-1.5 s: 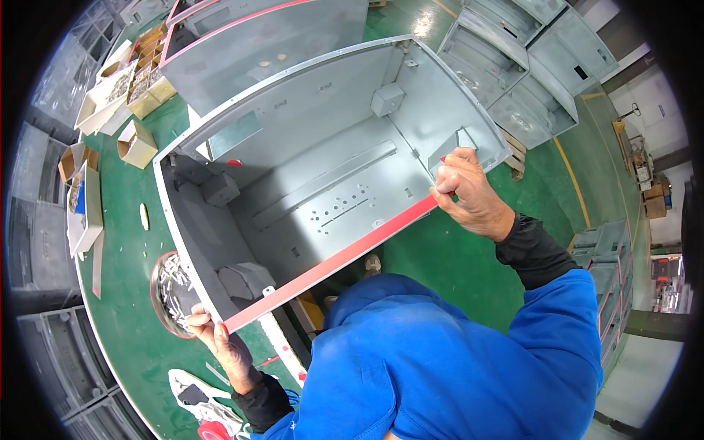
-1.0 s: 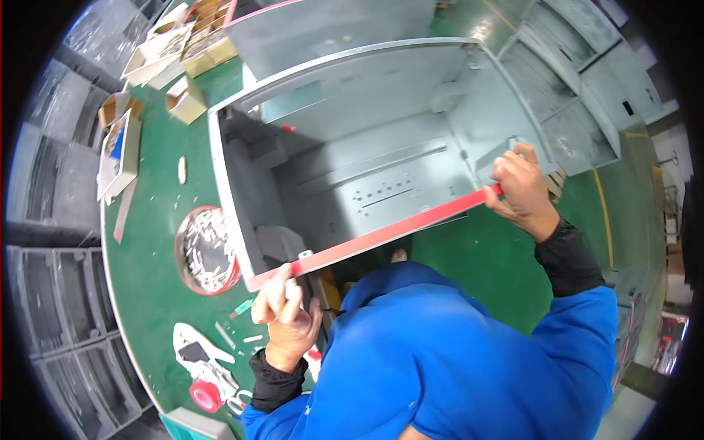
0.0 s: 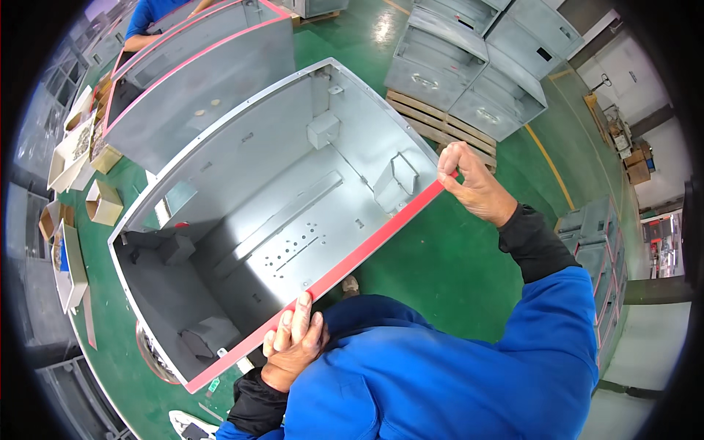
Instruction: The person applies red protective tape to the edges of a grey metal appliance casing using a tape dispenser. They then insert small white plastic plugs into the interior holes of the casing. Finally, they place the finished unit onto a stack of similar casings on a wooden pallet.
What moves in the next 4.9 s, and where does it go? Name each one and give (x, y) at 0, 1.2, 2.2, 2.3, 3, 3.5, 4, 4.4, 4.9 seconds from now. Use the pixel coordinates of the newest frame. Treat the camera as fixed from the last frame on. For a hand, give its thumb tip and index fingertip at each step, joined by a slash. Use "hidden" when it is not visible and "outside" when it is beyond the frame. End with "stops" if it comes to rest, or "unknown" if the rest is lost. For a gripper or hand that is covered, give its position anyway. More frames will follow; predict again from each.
long red tape strip: (328, 282) (306, 306) (263, 324) stops
small red tape scrap: (181, 225) (181, 225) hidden hidden hidden hidden (306, 393) (307, 396) (290, 408)
left hand: (313, 318)/(316, 319) (317, 344)/(320, 324) (191, 226)/(181, 235) (189, 227)/(179, 236) (186, 245)/(180, 251) (199, 217)/(200, 221) (308, 391)/(310, 389) (311, 389)/(310, 387) (306, 394)/(298, 392)
right hand: (441, 178)/(451, 175) (457, 197)/(448, 180) (478, 252)/(474, 251) (477, 248)/(473, 248) (473, 218)/(468, 218) (451, 220)/(449, 220) (417, 226)/(421, 230) (394, 224)/(398, 225) (398, 242)/(398, 238)

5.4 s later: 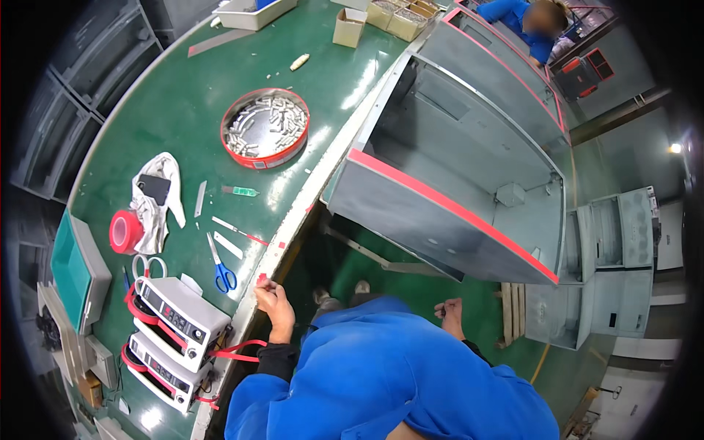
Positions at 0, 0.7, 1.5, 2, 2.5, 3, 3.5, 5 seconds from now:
long red tape strip: (240, 352) (249, 349) (250, 376) (229, 360) (227, 364) (228, 364) (229, 361) (256, 417)
left hand: (276, 284)/(269, 284) (231, 354)/(232, 361) (238, 363)/(243, 367) (245, 354)/(248, 355) (246, 354)/(251, 357) (248, 356)/(251, 358) (249, 349)/(250, 349) (289, 368)/(291, 370)
right hand: (447, 304)/(446, 304) (439, 288)/(441, 289) (396, 310)/(396, 311) (214, 339)/(192, 330) (202, 332)/(181, 323) (212, 331)/(197, 328) (236, 342)/(227, 339) (247, 359)/(247, 356)

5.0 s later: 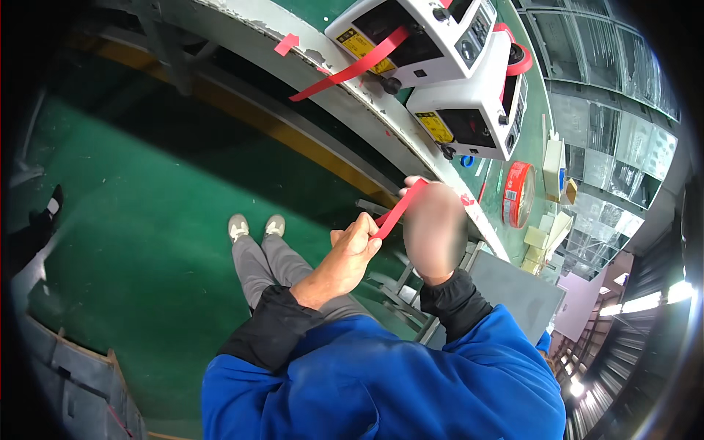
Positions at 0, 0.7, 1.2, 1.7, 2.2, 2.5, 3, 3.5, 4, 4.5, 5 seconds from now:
long red tape strip: (398, 210) (424, 284) (377, 271) (370, 268) (447, 238) (437, 218) (394, 194) stops
left hand: (381, 239)/(371, 240) (414, 299)/(404, 296) (311, 254)/(318, 250) (383, 268)/(385, 258) (378, 238)/(372, 218) (353, 247)/(344, 227) (298, 245)/(291, 229) (212, 268)/(208, 258) (210, 274)/(208, 264) (212, 277)/(208, 268) (217, 276)/(212, 265)
right hand: (458, 199)/(432, 185) (402, 231)/(403, 237) (442, 255)/(438, 252) (443, 260)/(426, 250) (448, 216)/(441, 222) (446, 199)/(436, 207) (462, 213)/(455, 217) (476, 133)/(463, 135) (475, 129)/(467, 134) (475, 127)/(474, 142) (478, 130)/(476, 142)

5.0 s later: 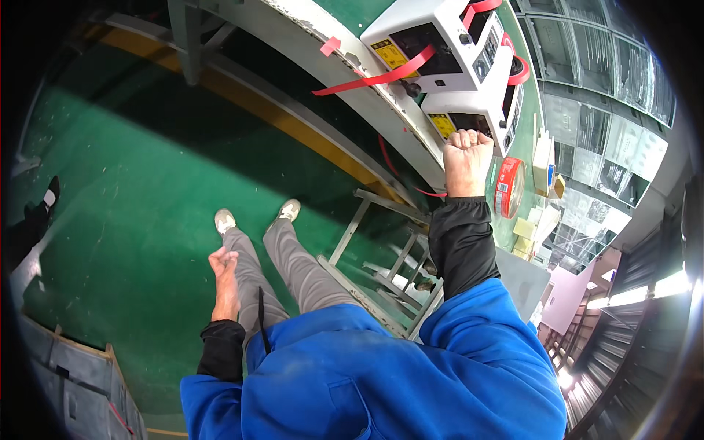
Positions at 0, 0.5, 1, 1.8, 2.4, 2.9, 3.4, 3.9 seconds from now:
left hand: (231, 259)/(226, 249) (233, 258)/(227, 248) (228, 260)/(223, 249) (237, 261)/(232, 249) (232, 260)/(226, 249) (232, 259)/(226, 247) (217, 264)/(211, 252) (282, 219)/(276, 201)
right hand: (479, 129)/(477, 140) (479, 126)/(471, 131) (477, 124)/(472, 131) (475, 131)/(468, 134) (473, 128)/(466, 132) (470, 127)/(466, 135) (469, 125)/(463, 136) (463, 140)/(459, 150)

